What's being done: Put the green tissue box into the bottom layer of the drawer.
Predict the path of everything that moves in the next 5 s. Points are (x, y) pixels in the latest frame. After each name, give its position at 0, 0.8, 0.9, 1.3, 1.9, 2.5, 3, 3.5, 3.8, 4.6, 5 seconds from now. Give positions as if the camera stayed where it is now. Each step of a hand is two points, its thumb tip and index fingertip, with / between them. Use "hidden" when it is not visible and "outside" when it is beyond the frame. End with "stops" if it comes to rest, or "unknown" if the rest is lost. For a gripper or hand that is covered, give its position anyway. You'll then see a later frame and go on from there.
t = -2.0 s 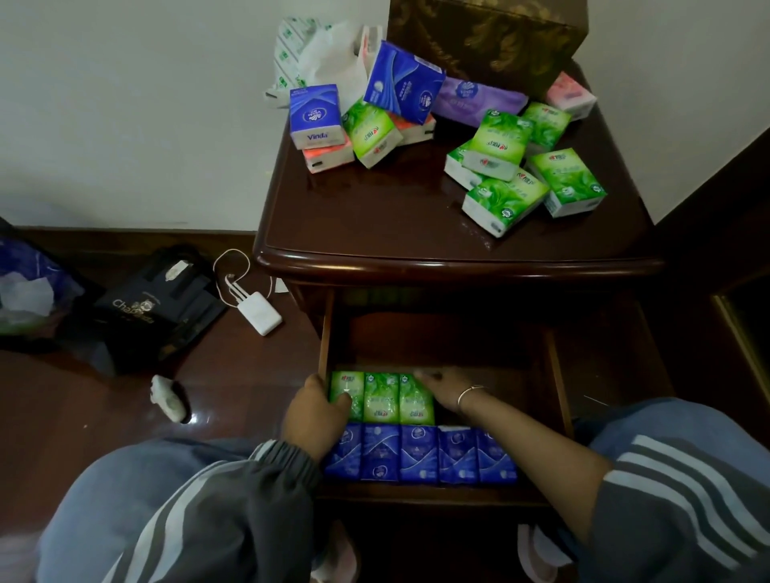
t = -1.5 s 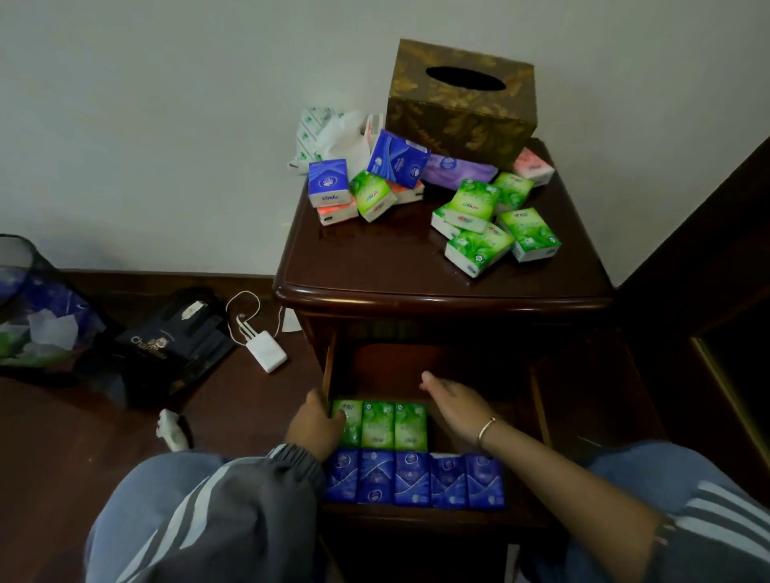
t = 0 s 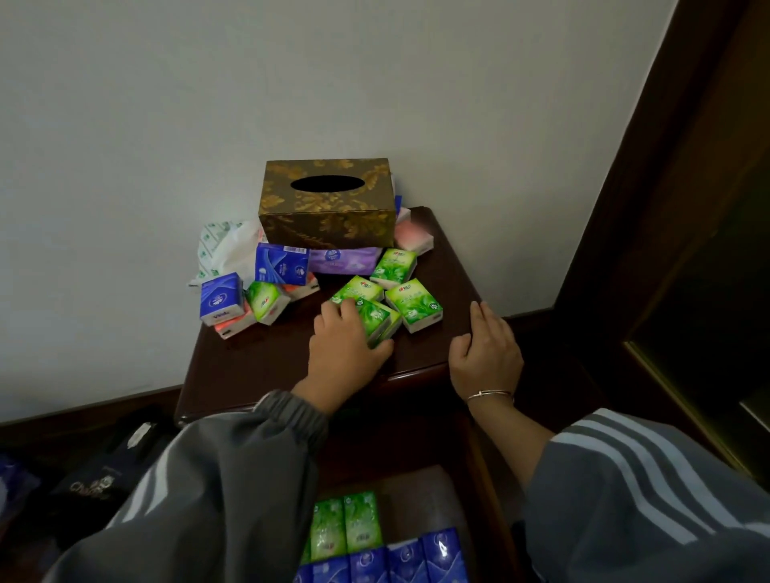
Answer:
pair of green tissue packs: (374, 320) (242, 361) (245, 360) (252, 356) (254, 356) (251, 356) (253, 356) (249, 357) (249, 356) (264, 481) (343, 528)
blue Vinda tissue pack: (221, 298) (221, 298) (221, 298) (221, 298) (170, 292) (244, 374) (204, 386) (204, 386) (229, 368) (420, 540) (459, 549)
blue tissue pack: (282, 264) (282, 264) (282, 264) (282, 264) (282, 264) (282, 264) (267, 258) (310, 333) (303, 325) (445, 494) (457, 519)
left hand: (390, 341)/(351, 302) (249, 385)/(208, 365) (248, 382)/(207, 365) (249, 375)/(209, 353) (249, 375)/(211, 354) (249, 374)/(209, 354) (247, 374)/(210, 354) (247, 374)/(206, 354) (248, 376)/(207, 356) (279, 502)/(244, 479) (360, 545)/(332, 534)
right hand: (465, 334)/(476, 306) (466, 332)/(477, 308) (475, 324)/(489, 308) (207, 308)/(210, 269) (199, 291)/(192, 269) (275, 340)/(276, 315) (276, 246)/(278, 239) (327, 322)/(322, 300) (263, 360)/(303, 314) (431, 535)/(430, 476) (471, 551)/(454, 494)

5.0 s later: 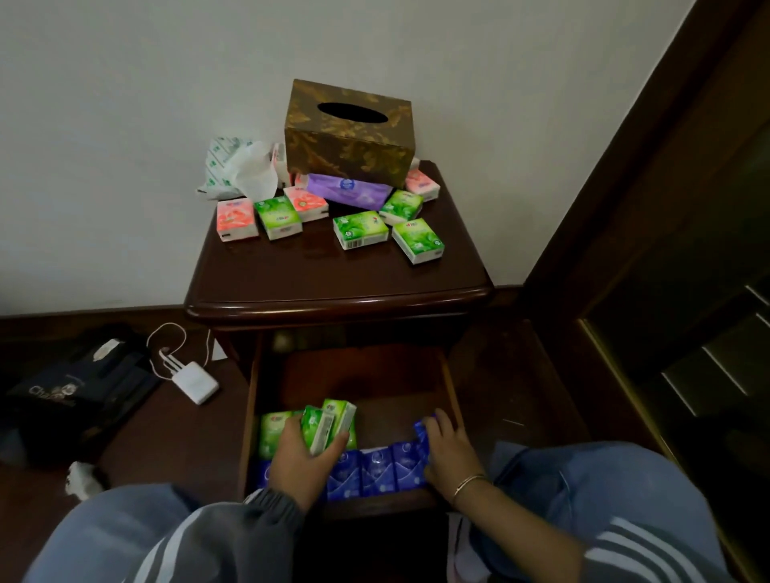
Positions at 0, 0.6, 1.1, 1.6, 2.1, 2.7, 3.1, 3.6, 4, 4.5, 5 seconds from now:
pair of green tissue packs: (327, 426) (319, 408) (314, 402) (326, 419) (379, 403) (391, 419) (385, 426) (385, 428) (385, 430) (362, 412) (372, 424)
blue Vinda tissue pack: (423, 454) (444, 457) (444, 457) (444, 457) (444, 457) (444, 457) (444, 457) (444, 457) (444, 457) (444, 457) (439, 469)
blue tissue pack: (423, 433) (443, 399) (432, 414) (428, 417) (462, 382) (469, 378) (465, 380) (462, 381) (462, 381) (483, 368) (487, 369)
left hand: (345, 436)/(320, 426) (335, 412)/(304, 401) (329, 404)/(301, 398) (339, 428)/(308, 416) (394, 409)/(358, 380) (384, 416)/(375, 383) (386, 414)/(388, 397) (403, 417)/(403, 410) (397, 416)/(392, 407) (419, 419)/(412, 409) (437, 464)/(435, 437)
right hand: (434, 456)/(425, 412) (436, 417)/(447, 372) (428, 431)/(446, 389) (425, 432)/(447, 396) (453, 396)/(469, 367) (455, 391)/(468, 365) (451, 392)/(465, 368) (451, 392)/(462, 369) (451, 392)/(463, 368) (472, 379)/(487, 357) (476, 379)/(488, 358)

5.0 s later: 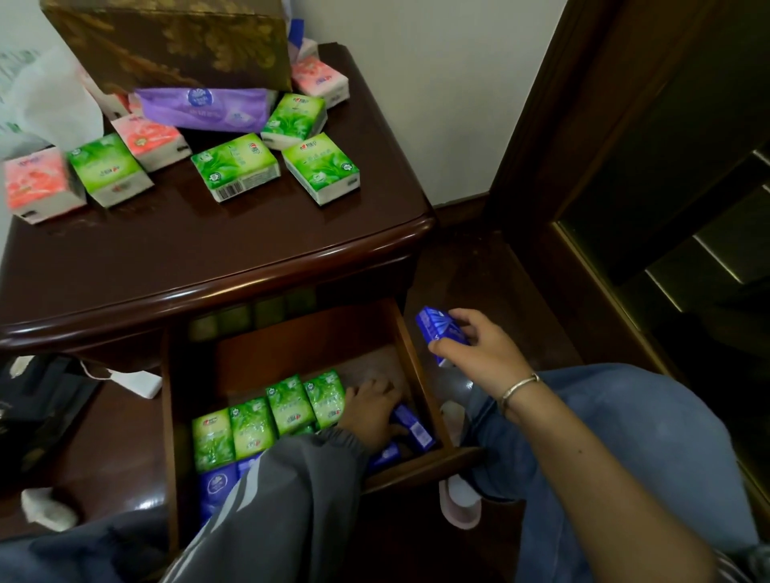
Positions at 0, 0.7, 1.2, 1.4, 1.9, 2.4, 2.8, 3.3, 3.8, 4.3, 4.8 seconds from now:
blue Vinda tissue pack: (413, 428) (411, 419) (388, 427) stops
blue tissue pack: (440, 329) (436, 332) (430, 342) (412, 363) (392, 406) (398, 417) (402, 423) (411, 422) stops
green tissue pack: (236, 166) (236, 166) (236, 166) (236, 166) (236, 166) (236, 166) (236, 166) (236, 166) (236, 166) (236, 166) (252, 161)
left hand: (407, 428)/(403, 396) (408, 409)/(402, 389) (387, 428)/(391, 407) (375, 427)/(387, 404) (190, 467)/(174, 440) (194, 467)/(176, 425) (196, 464)/(174, 423) (187, 460)/(174, 425) (177, 449)/(169, 423) (34, 393)/(45, 370) (258, 179)/(218, 126)
right hand: (431, 340)/(446, 306) (426, 341)/(441, 307) (418, 356)/(435, 318) (397, 382)/(414, 335) (373, 439)/(395, 385) (402, 435)/(389, 382) (394, 447)/(393, 393) (310, 401)/(310, 377) (281, 408)/(282, 372) (374, 213)/(388, 177) (379, 198)/(388, 160)

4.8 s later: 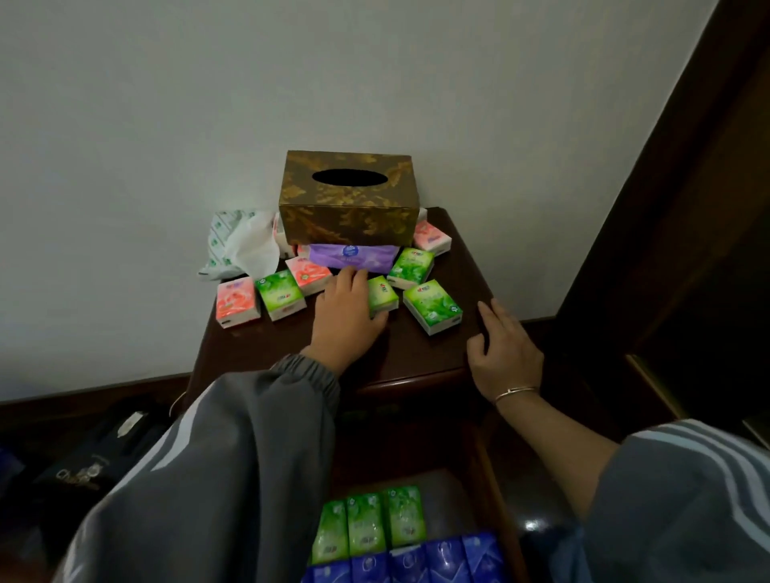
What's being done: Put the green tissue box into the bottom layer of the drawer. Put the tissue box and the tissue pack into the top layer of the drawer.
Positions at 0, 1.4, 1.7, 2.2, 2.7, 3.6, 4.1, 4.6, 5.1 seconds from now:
green tissue pack: (380, 296) (327, 339) (292, 347) (281, 353) (242, 352) (218, 357) (222, 357) (225, 357) (230, 393)
green tissue pack: (432, 307) (344, 348) (311, 349) (297, 340) (255, 333) (227, 339) (231, 339) (235, 340) (249, 377)
green tissue pack: (410, 267) (410, 267) (410, 267) (408, 270) (406, 302) (283, 282) (292, 301) (304, 314) (341, 371)
green tissue pack: (280, 293) (280, 293) (280, 293) (280, 293) (280, 293) (271, 296) (277, 317) (289, 329) (329, 391)
left hand: (385, 310)/(363, 271) (339, 371)/(312, 337) (306, 376)/(279, 349) (297, 377)/(271, 341) (270, 367)/(246, 333) (244, 367)/(208, 342) (244, 369)/(210, 340) (247, 369)/(212, 340) (257, 413)/(228, 379)
right hand: (476, 332)/(483, 301) (490, 340)/(494, 309) (490, 339)/(494, 311) (399, 282)/(410, 254) (390, 325)/(398, 319) (268, 303)/(278, 273) (278, 322)/(281, 282) (292, 341)/(301, 294) (341, 415)/(343, 363)

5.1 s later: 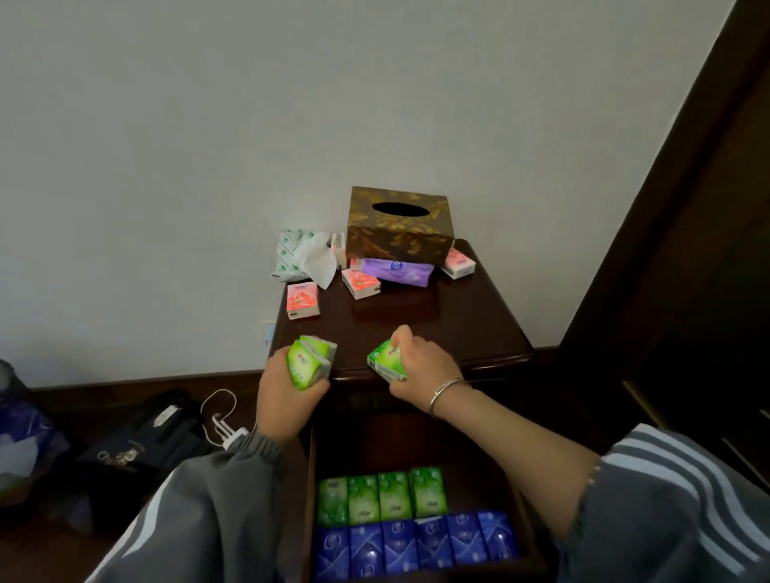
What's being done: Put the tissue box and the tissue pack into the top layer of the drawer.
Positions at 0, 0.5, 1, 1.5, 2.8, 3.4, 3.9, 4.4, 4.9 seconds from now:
green tissue pack: (304, 364) (337, 492) (341, 484) (346, 473) (357, 471) (359, 471) (384, 468) (376, 454) (353, 454)
green tissue pack: (322, 351) (358, 481) (360, 467) (364, 453) (373, 450) (375, 449) (403, 450) (415, 454) (466, 466)
green tissue pack: (387, 357) (481, 478) (459, 474) (457, 475) (466, 480) (477, 481) hidden hidden hidden
green tissue pack: (383, 367) (468, 485) (454, 490) stops
left hand: (326, 380)/(305, 352) (362, 512)/(339, 493) (363, 497)/(343, 478) (368, 481)/(349, 463) (380, 478)/(358, 459) (381, 477)/(361, 458) (415, 470)/(394, 453) (397, 432)/(400, 438) (369, 428)/(361, 455)
right hand: (393, 384)/(396, 345) (476, 499)/(487, 459) (449, 491)/(467, 455) (442, 485)/(460, 468) (474, 494)/(475, 454) (482, 493)/(477, 493) (419, 439)/(407, 443) (423, 440)/(413, 423) (468, 463)/(467, 440)

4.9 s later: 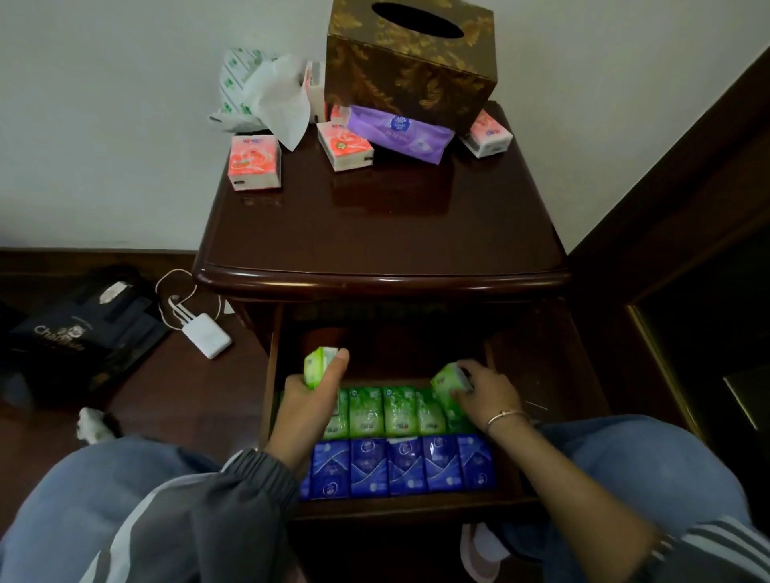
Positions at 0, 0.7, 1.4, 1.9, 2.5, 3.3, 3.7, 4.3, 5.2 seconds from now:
green tissue pack: (320, 368) (355, 389) (439, 401) (429, 410) (426, 404) (426, 404) (426, 404) hidden hidden
green tissue pack: (452, 392) (461, 398) hidden hidden (470, 398) (470, 398) (470, 398) hidden hidden
brown and gold tissue box: (410, 55) (410, 55) (410, 55) (410, 55) (410, 55) (410, 55) (410, 55) outside outside
left hand: (340, 349)/(329, 375) (342, 382)/(344, 386) (298, 405)/(252, 381) (303, 410)/(267, 399) (299, 407)/(278, 404) (183, 238)/(181, 217) (382, 96)/(393, 33) (400, 49)/outside outside
right hand: (455, 388)/(457, 361) (470, 409)/(459, 391) (442, 406)/(450, 387) (431, 408)/(444, 366) (425, 406)/(436, 369) (488, 228)/(513, 204) (498, 242)/(514, 214) (502, 247)/(512, 221) (204, 112)/(221, 85)

